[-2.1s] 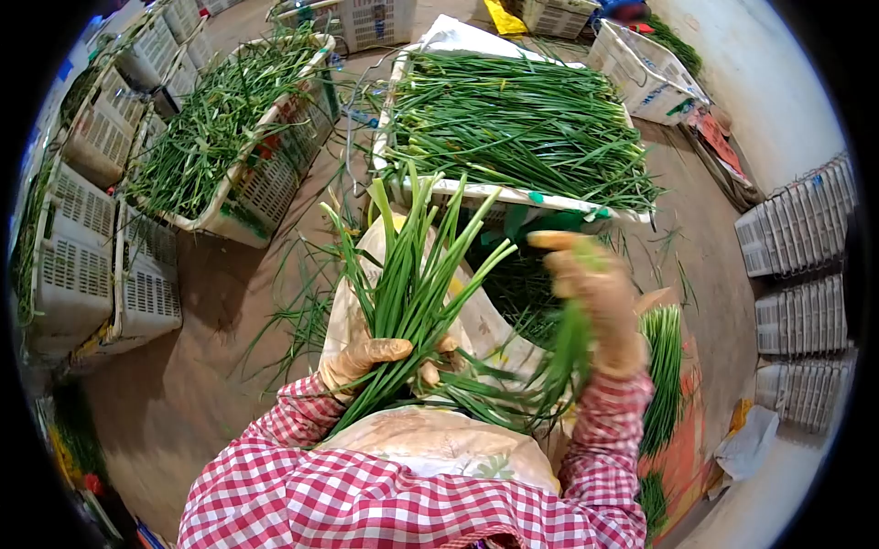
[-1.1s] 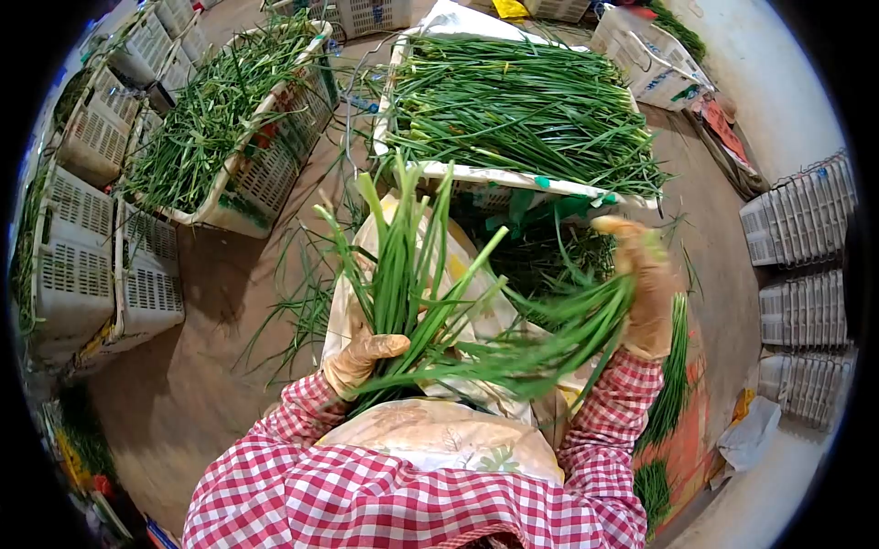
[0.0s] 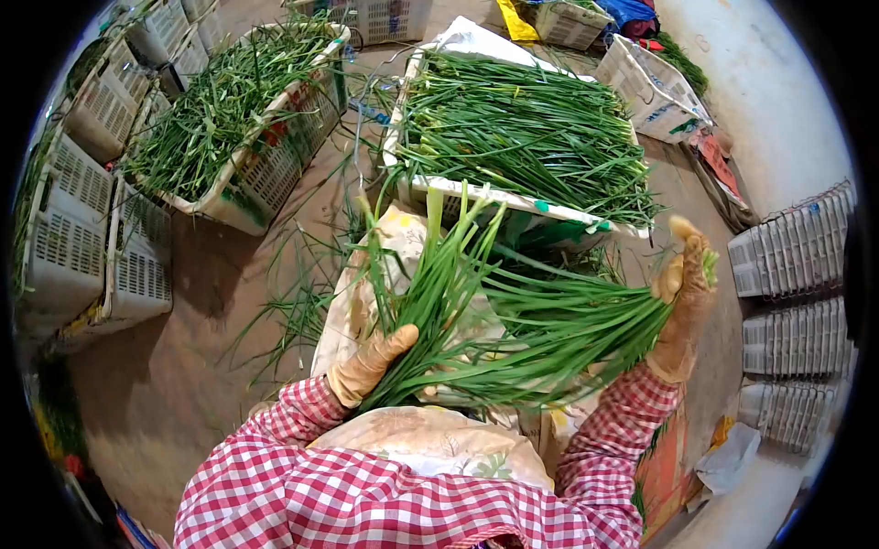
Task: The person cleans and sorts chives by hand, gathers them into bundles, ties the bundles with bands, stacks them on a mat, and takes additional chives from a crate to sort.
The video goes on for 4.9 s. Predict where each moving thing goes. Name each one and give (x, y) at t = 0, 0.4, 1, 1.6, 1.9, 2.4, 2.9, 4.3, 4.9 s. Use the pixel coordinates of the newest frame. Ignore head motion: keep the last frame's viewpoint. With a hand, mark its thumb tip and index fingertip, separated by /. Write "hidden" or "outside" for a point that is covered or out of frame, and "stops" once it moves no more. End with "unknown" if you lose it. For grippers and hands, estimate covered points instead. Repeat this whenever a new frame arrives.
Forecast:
loose bunch of unsorted chives: (433, 295) (446, 310) (429, 306) (400, 320) (369, 303) (405, 319) (430, 293) (467, 305) hidden
handful of sorted chives: (604, 327) (536, 276) (652, 306) (606, 314) (689, 298) (540, 334) (607, 320) (619, 335) (639, 334)
left hand: (410, 322)/(441, 307) (451, 356)/(456, 334) (424, 351)/(434, 328) (384, 359)/(412, 342) (347, 327)/(392, 315) (389, 351)/(429, 333) (439, 327)/(448, 306) (472, 329)/(493, 331) (515, 286)/(508, 262)
right hand: (698, 246)/(682, 253) (506, 253)/(524, 239) (691, 209)/(700, 182) (651, 213)/(643, 207) (701, 215)/(712, 199) (565, 226)/(551, 232) (642, 270)/(635, 244) (641, 259)/(638, 247) (698, 253)/(690, 249)

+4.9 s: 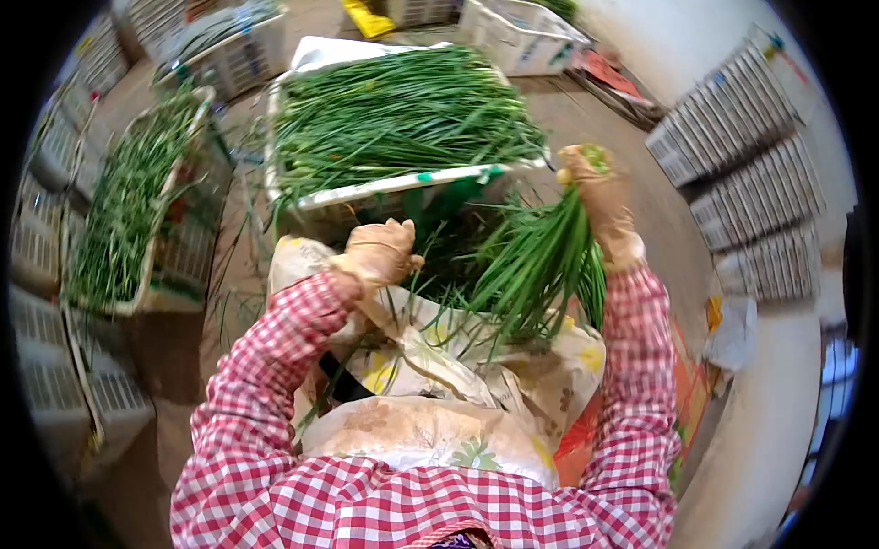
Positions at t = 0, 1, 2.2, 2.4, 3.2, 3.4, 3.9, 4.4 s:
handful of sorted chives: (547, 250) (512, 330) (717, 186) (722, 195) hidden hidden hidden hidden
large bundle of cleaned chives: (592, 281) (592, 281) (592, 281) (592, 281) (617, 287) (620, 287) (637, 287) (626, 307)
left hand: (415, 257)/(400, 238) (564, 328)/(571, 279) (774, 164)/(774, 157) (737, 144)/(737, 117) (546, 269)/(540, 281) (581, 216)/(577, 225) (617, 228)/(617, 210) (618, 278)/(612, 270)
right hand: (572, 149)/(565, 150) (695, 219)/(637, 158) (658, 201)/(716, 158) (710, 227)/(734, 206) (591, 289)/(624, 268) (592, 290)/(624, 270) (591, 292)/(625, 274) (590, 295)/(625, 284)

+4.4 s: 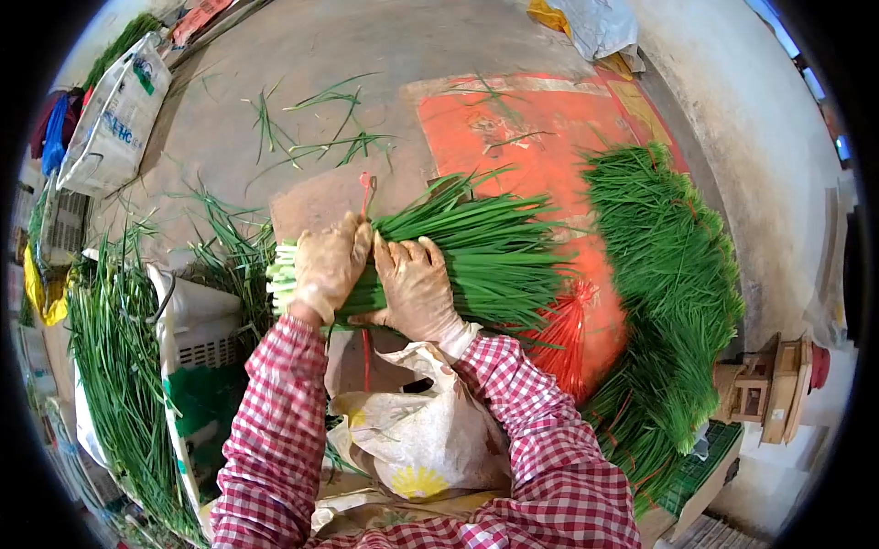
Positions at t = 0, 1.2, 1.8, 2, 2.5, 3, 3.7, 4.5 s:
large bundle of cleaned chives: (419, 264) (366, 287) stops
red tie band: (367, 350) hidden (336, 221) stops
left hand: (366, 235)/(354, 227) (349, 256)/(352, 247) (361, 374)/(380, 356) (367, 366)/(375, 356) (331, 351)/(352, 360) (263, 378)/(277, 389) (298, 370)/(263, 329) (293, 477)/(288, 480)
right hand: (367, 315)/(382, 235) (316, 198)/(328, 204) (312, 208)/(320, 214) stops

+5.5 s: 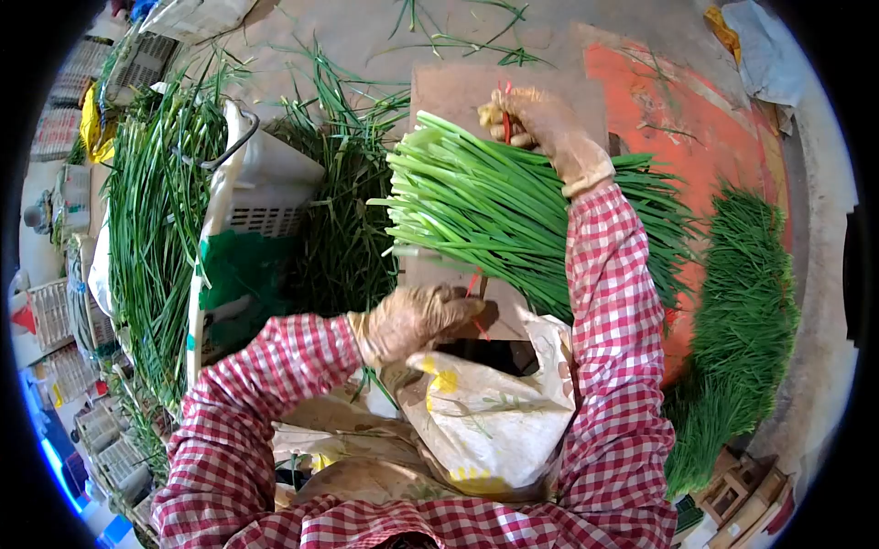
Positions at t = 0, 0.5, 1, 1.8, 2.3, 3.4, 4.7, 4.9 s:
large bundle of cleaned chives: (536, 220) (530, 242) (540, 231) (542, 235) (534, 245) (560, 231) (558, 193) (558, 191)
red tie band: (507, 130) (498, 244) (492, 180) (498, 189) (493, 217) (519, 252) (473, 207) (476, 208)
left hand: (462, 330)/(487, 305) (501, 278)/(519, 281) (490, 199)/(509, 219) (494, 197)/(506, 219) (508, 223)/(515, 235) (450, 296)/(435, 211) (486, 130)/(485, 135) (481, 133)/(476, 145)
right hand: (492, 93)/(485, 112) (475, 166)/(489, 177) (486, 175)/(480, 174) (501, 192)/(486, 179) (504, 221)/(490, 217) (599, 259)/(565, 257) (497, 279)/(483, 270) (451, 279)/(434, 277)

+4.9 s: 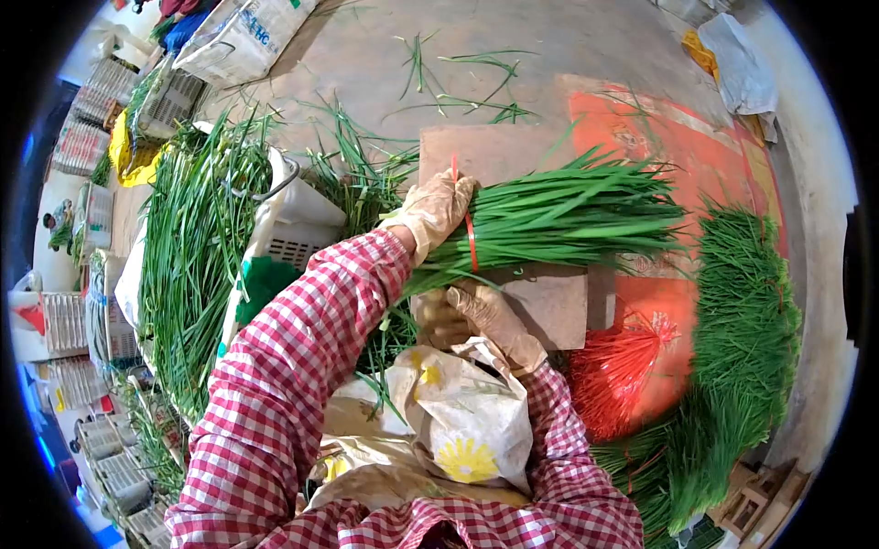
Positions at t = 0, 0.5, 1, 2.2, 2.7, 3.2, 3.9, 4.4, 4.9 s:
large bundle of cleaned chives: (536, 222) (605, 159) (624, 109) (519, 218) (511, 198) (514, 196) (527, 222) (526, 237) (529, 214)
red tie band: (471, 240) (483, 230) (482, 220) (483, 231) (482, 211) (484, 226) (499, 216) (482, 226) (461, 234)
left hand: (471, 180)/(470, 190) (442, 169)/(481, 183) (441, 181)/(468, 191) (436, 184)/(458, 159) (337, 144)/(367, 134) (411, 336)/(433, 345) (367, 327)/(384, 327) (464, 268)/(452, 198) (458, 251)/(444, 198)
right hand: (450, 291)/(438, 294) (466, 292)/(473, 250) (500, 257)/(502, 224) (459, 207)/(463, 197) (430, 143)/(429, 161) (436, 145)/(433, 163) (487, 243)/(476, 255) (463, 261)/(464, 267) (463, 291)/(465, 296)

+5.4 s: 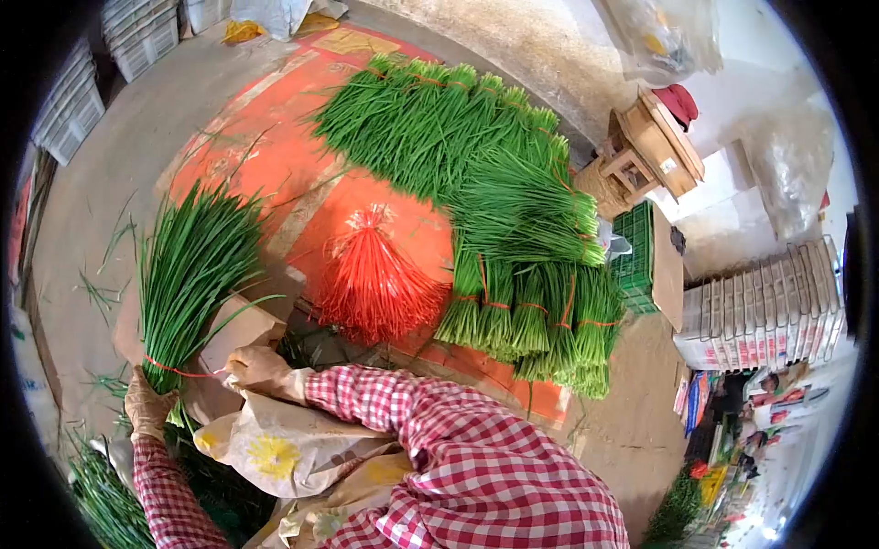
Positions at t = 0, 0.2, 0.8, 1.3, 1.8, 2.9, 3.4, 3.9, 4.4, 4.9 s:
large bundle of cleaned chives: (190, 295) (181, 298) (232, 365) (475, 242) (529, 224) stops
red tie band: (173, 369) (162, 349) (199, 375) (500, 200) (584, 238) stops
left hand: (172, 396)/(136, 362) (167, 389)/(132, 364) (125, 400)/(120, 331) (62, 373)/(35, 306) (109, 427)/(76, 359) (376, 398)/(358, 374) (377, 397)/(360, 375) stops
right hand: (227, 372)/(232, 369) (202, 370)/(217, 385) (319, 413)/(254, 310) (540, 284)/(531, 261) (476, 239)/(461, 235) (494, 269)/(479, 252) (429, 301)/(429, 300) (496, 241)/(488, 246) (498, 234)/(493, 242) (430, 345)/(428, 345)

